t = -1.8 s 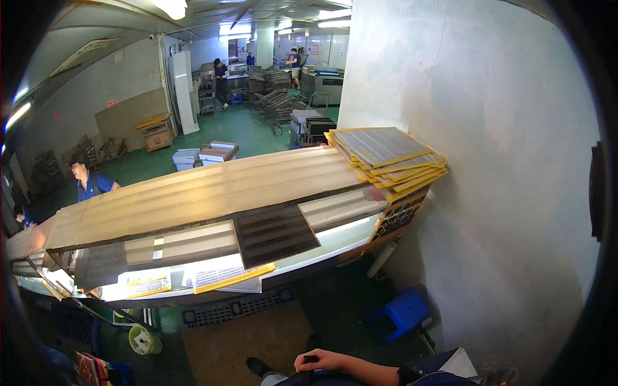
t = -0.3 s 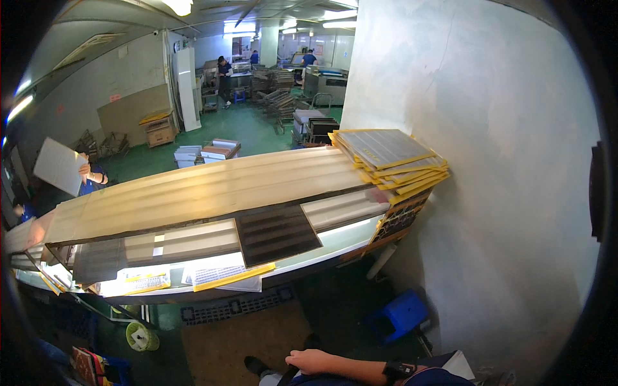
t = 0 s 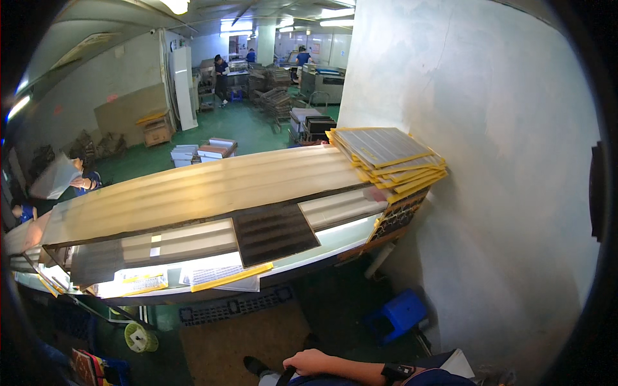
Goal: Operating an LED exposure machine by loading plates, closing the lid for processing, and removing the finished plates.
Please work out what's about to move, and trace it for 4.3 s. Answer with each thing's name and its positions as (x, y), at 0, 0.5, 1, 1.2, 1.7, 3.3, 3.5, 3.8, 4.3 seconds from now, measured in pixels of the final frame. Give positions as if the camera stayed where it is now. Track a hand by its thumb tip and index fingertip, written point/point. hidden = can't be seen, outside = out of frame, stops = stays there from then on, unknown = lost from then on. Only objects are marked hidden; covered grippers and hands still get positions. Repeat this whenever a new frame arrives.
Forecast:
light grey plate: (55, 178) (55, 178) (55, 178) (55, 178) (35, 232) hidden hidden hidden hidden
right hand: (299, 371)/(289, 368) (277, 373)/(277, 371) (192, 353)/(194, 352) (127, 318)/(116, 306) (82, 252)/(74, 248) outside outside outside unknown

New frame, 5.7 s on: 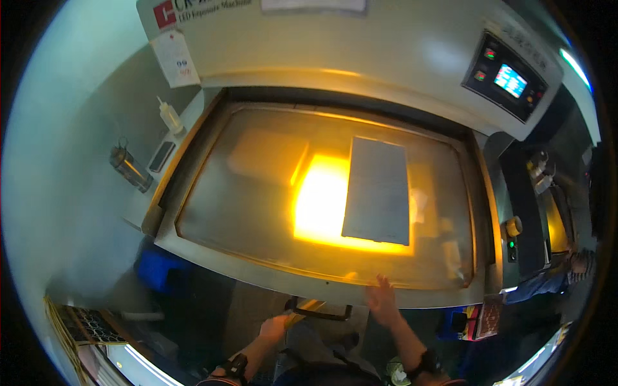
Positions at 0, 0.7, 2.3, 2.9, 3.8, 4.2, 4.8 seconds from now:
yellow squeegee: (305, 311) (384, 293) (381, 165) (360, 259) (365, 270) (369, 148) (358, 220)
left hand: (287, 324)/(289, 319) (344, 301)/(357, 289) (356, 163)/(364, 146) (316, 262)/(338, 251) (325, 266)/(340, 251) (337, 141)/(350, 132) (328, 210)/(336, 200)
right hand: (366, 302)/(370, 283) (432, 311)/(428, 298) (417, 169)/(409, 159) (493, 253)/(511, 244) (411, 274)/(403, 259) (403, 154)/(395, 141) (399, 224)/(395, 216)

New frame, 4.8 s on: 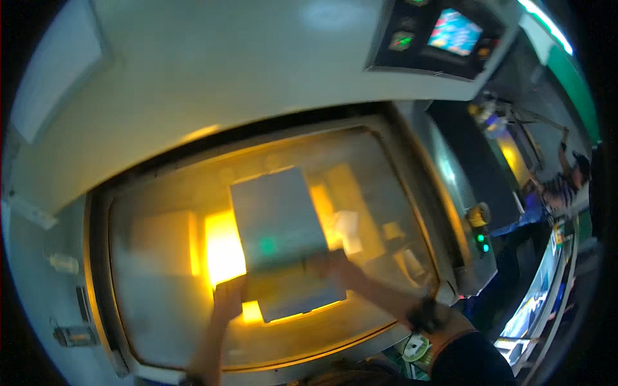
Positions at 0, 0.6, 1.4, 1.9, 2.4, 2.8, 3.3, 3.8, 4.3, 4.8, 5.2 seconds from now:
dark copper-edged plate: hidden hidden hidden hidden hidden hidden hidden hidden hidden outside (184, 310)
yellow squeegee: (282, 280) (292, 305) (302, 312) (307, 316) (307, 316) (307, 316) (307, 316) hidden hidden hidden hidden
exposure frame lid with black handle: hidden (229, 147) (229, 147) (214, 294) (312, 339) outside hidden hidden hidden hidden hidden
left hand: (242, 295)/(246, 279) (266, 334)/(268, 311) (279, 337)/(272, 321) (260, 355)/(261, 350) (248, 369)/(259, 368) outside unknown
right hand: (328, 274)/(320, 264) (350, 299)/(332, 288) (271, 329)/(258, 311) (303, 373)/(298, 358) (295, 385)/(293, 377) outside outside unknown

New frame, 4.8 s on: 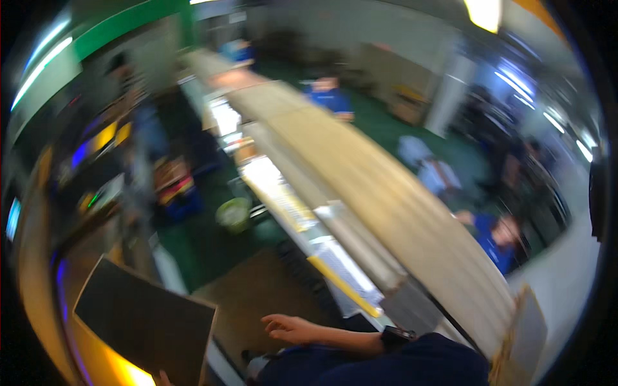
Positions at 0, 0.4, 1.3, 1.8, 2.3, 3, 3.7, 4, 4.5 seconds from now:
dark copper-edged plate: (147, 323) outside outside outside stops
yellow squeegee: hidden hidden hidden hidden hidden hidden (216, 282) (230, 228) (154, 300)
exposure frame lid with black handle: (37, 270) (37, 270) (99, 385) (123, 364) (115, 360) (104, 351) stops
left hand: (162, 370)/(159, 367) outside outside (170, 379)/(161, 374) outside outside (165, 382)/outside outside (165, 364)/(142, 368)
right hand: (272, 335)/(263, 320) (206, 343)/(196, 336) (86, 319)/(74, 315) (191, 323)/(184, 315) (188, 335)/(183, 331) (181, 292)/(178, 292) (226, 273)/(222, 272) (261, 240)/(259, 237) (154, 254)/(145, 263)

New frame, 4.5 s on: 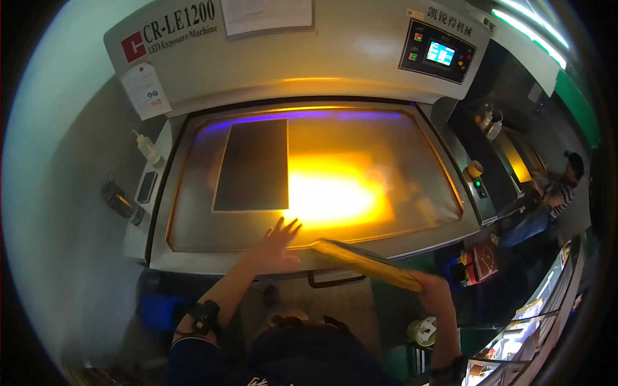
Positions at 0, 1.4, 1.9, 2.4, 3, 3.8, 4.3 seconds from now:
yellow squeegee: (369, 265) (249, 131) (252, 249) (272, 237) (274, 124) (276, 255) (329, 310)
left hand: (296, 258)/(294, 223) (217, 142)/(223, 129) (203, 243)/(217, 230) (224, 244)/(235, 227) (237, 131)/(243, 125) (232, 259)/(241, 243) (287, 321)/(297, 310)
right hand: (418, 290)/(412, 276) (282, 133)/(270, 124) (295, 242)/(281, 229) (311, 241)/(300, 225) (304, 125)/(293, 117) (315, 255)/(303, 242) (365, 309)/(354, 301)

